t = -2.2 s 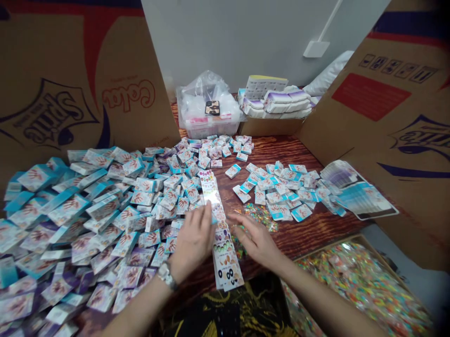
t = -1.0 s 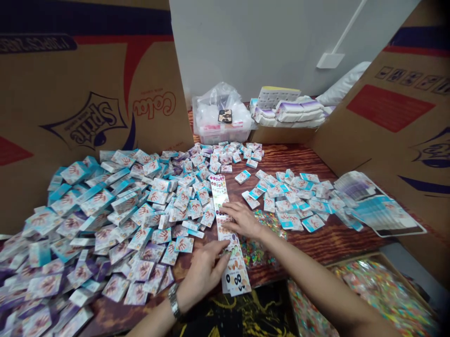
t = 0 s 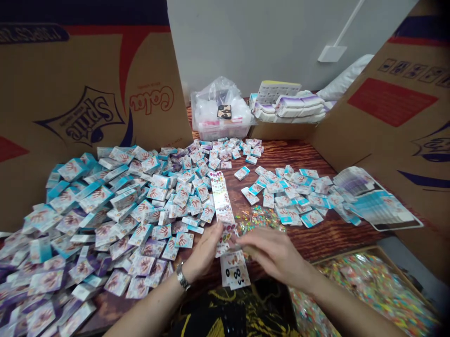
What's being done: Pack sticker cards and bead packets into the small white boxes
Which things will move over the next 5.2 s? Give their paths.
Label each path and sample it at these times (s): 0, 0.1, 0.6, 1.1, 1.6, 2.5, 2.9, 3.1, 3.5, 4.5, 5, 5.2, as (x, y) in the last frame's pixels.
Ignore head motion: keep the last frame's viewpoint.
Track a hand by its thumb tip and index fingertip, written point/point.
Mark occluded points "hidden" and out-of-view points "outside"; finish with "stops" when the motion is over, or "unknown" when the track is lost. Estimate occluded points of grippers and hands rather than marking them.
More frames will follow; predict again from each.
long nail sticker strip: (229, 239) (235, 238) (223, 235) (237, 225) (297, 216) (275, 252) (270, 257) (282, 243) (259, 221) (244, 226) (243, 230) (240, 232)
small white and blue box: (250, 196) (250, 196) (250, 196) (250, 196) (247, 201) (239, 214) (240, 222) (239, 228) (239, 235) (234, 238) stops
left hand: (223, 220)/(233, 232) (235, 241)/(240, 247) (232, 256)/(236, 239) (240, 228)/(239, 221) (263, 203)/(260, 200) (229, 214)/(227, 213) (230, 222)/(228, 222) (230, 223)/(229, 221) (233, 235)/(233, 224) (231, 251)/(237, 226) (226, 247)/(231, 220) (226, 246)/(233, 221)
right hand: (244, 251)/(234, 248) (244, 228)/(236, 225) (234, 250)/(222, 244) (241, 230)/(239, 228) (296, 219)/(293, 220) (276, 252)/(283, 256) (271, 257)/(276, 263) (281, 244)/(285, 245) (269, 226)/(263, 220) (257, 242)/(243, 235) (249, 233)/(249, 224) (249, 236)/(244, 228)

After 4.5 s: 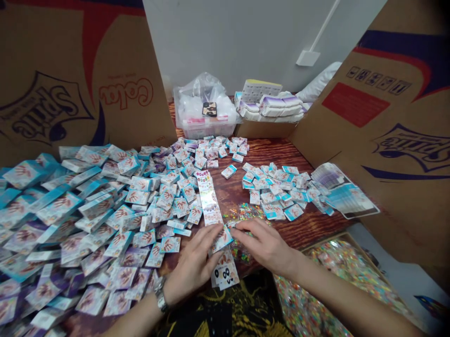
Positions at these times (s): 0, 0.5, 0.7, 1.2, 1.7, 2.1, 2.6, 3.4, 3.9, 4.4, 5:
small white and blue box: (221, 239) (221, 235) (222, 235) (223, 231) (226, 231) (226, 230) (224, 229) (220, 232) hidden hidden hidden
left hand: (219, 252)/(224, 226) (214, 248)/(218, 221) (214, 247)/(220, 221) (216, 246)/(222, 220) (215, 248)/(228, 226) (217, 245)/(228, 227) (216, 245)/(225, 225) (216, 243)/(218, 219) (177, 202)/(173, 184) (213, 245)/(218, 237) (201, 229)/(216, 251)
right hand: (244, 241)/(230, 235) (236, 232)/(236, 223) (237, 235)/(232, 227) (231, 237)/(228, 234) (230, 233)/(231, 228) (234, 232)/(233, 223) (231, 227)/(231, 220) (226, 232)/(217, 227) (216, 227)/(209, 202) (214, 224)/(207, 220) (227, 207)/(217, 202)

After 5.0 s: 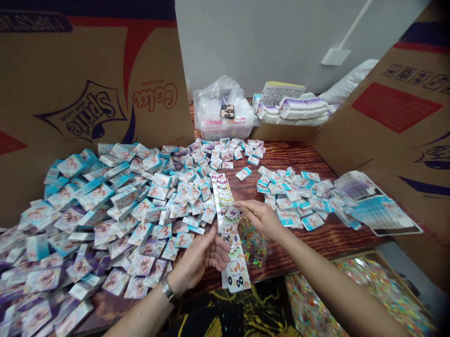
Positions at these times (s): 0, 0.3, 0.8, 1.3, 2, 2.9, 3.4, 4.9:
long nail sticker strip: (230, 225) (227, 218) (223, 226) (228, 229) (241, 204) (232, 214) (227, 244) (264, 212)
small white and blue box: (243, 173) (243, 173) (243, 173) (243, 173) (243, 173) hidden hidden (252, 169)
left hand: (217, 228)/(230, 252) (217, 223)/(238, 233) (221, 221)/(232, 221) (226, 224)/(231, 222) (235, 241)/(215, 204) (229, 225)/(231, 218) (221, 209)/(232, 217) (256, 182)/(256, 175)
right hand: (242, 209)/(233, 203) (243, 228)/(230, 222) (230, 248)/(223, 229) (235, 237)/(230, 225) (257, 191)/(257, 200) (247, 218)/(233, 208) (243, 266)/(226, 263) (272, 215)/(268, 209)

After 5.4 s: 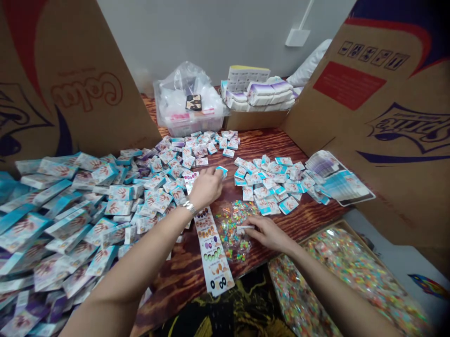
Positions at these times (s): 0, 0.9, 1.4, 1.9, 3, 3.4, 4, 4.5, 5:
long nail sticker strip: (244, 229) (245, 262) (244, 249) (221, 240) (213, 241) hidden hidden hidden hidden
small white and blue box: (220, 172) (201, 242) (199, 245) (203, 253) (200, 251) (206, 245) (205, 246) (206, 243) (199, 241)
left hand: (221, 181)/(222, 177) (194, 235)/(200, 230) (195, 240)/(198, 233) (196, 237)/(208, 237) (196, 235)/(205, 232) (207, 256)/(207, 231) (207, 252)/(211, 228) (201, 251)/(209, 232) (201, 247)/(195, 223)
right hand: (244, 229)/(245, 233) (245, 263)/(244, 257) (244, 252)/(241, 241) (231, 237)/(224, 236) (222, 247)/(212, 243) (215, 236)/(218, 233) (219, 242)/(212, 240) (213, 238)/(207, 233) (211, 245)/(199, 232)

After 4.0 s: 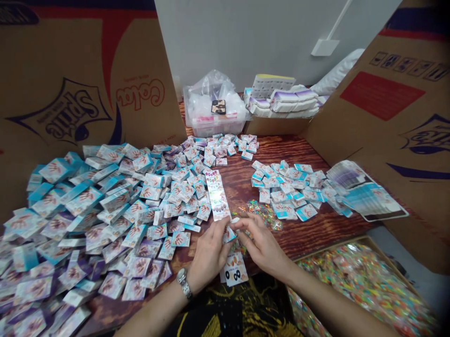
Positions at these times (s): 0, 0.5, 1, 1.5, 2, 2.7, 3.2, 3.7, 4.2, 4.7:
long nail sticker strip: hidden hidden hidden hidden (224, 232) (229, 240) (222, 221) (229, 229) (218, 234) (229, 231)
left hand: (227, 242)/(232, 219) (221, 239)/(231, 223) (221, 236)/(220, 212) (222, 237)/(220, 213) (188, 174)/(172, 146) (222, 248)/(226, 230) (219, 235)/(226, 238) (225, 232)/(232, 237) unknown
right hand: (241, 232)/(234, 229) (235, 227)/(229, 222) (233, 233)/(224, 220) (231, 236)/(226, 214) (223, 224)/(217, 200) (223, 227)/(216, 208) (230, 211)/(223, 206) (238, 222)/(228, 217) (226, 248)/(216, 237) (234, 237)/(230, 228)

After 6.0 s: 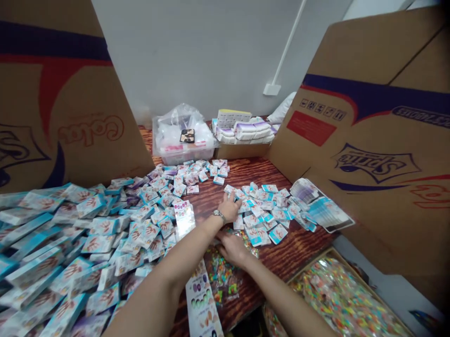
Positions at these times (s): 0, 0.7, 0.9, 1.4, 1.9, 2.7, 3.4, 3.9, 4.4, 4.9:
long nail sticker strip: hidden (225, 229) (217, 231) (210, 238) (201, 246) (190, 266) (193, 265) hidden hidden hidden
small white and blue box: hidden (209, 226) (206, 221) (185, 238) (190, 261) (186, 270) (191, 271) (190, 273) (195, 269) (193, 269)
left hand: (241, 214)/(244, 203) (211, 216)/(211, 218) (206, 217)/(205, 210) (192, 244)/(192, 238) (190, 274)/(190, 247) (177, 285)/(189, 259) (182, 285)/(192, 260) (188, 284)/(193, 253) (193, 286)/(195, 257) (189, 282)/(194, 258)
right hand: (221, 246)/(215, 236) (224, 232)/(222, 231) (213, 234)/(211, 230) (198, 283)/(189, 283) (200, 253)/(198, 250) (204, 272)/(191, 274) (199, 264)/(200, 261) (200, 275)/(191, 270) (203, 274)/(194, 271) (197, 263)/(192, 259)

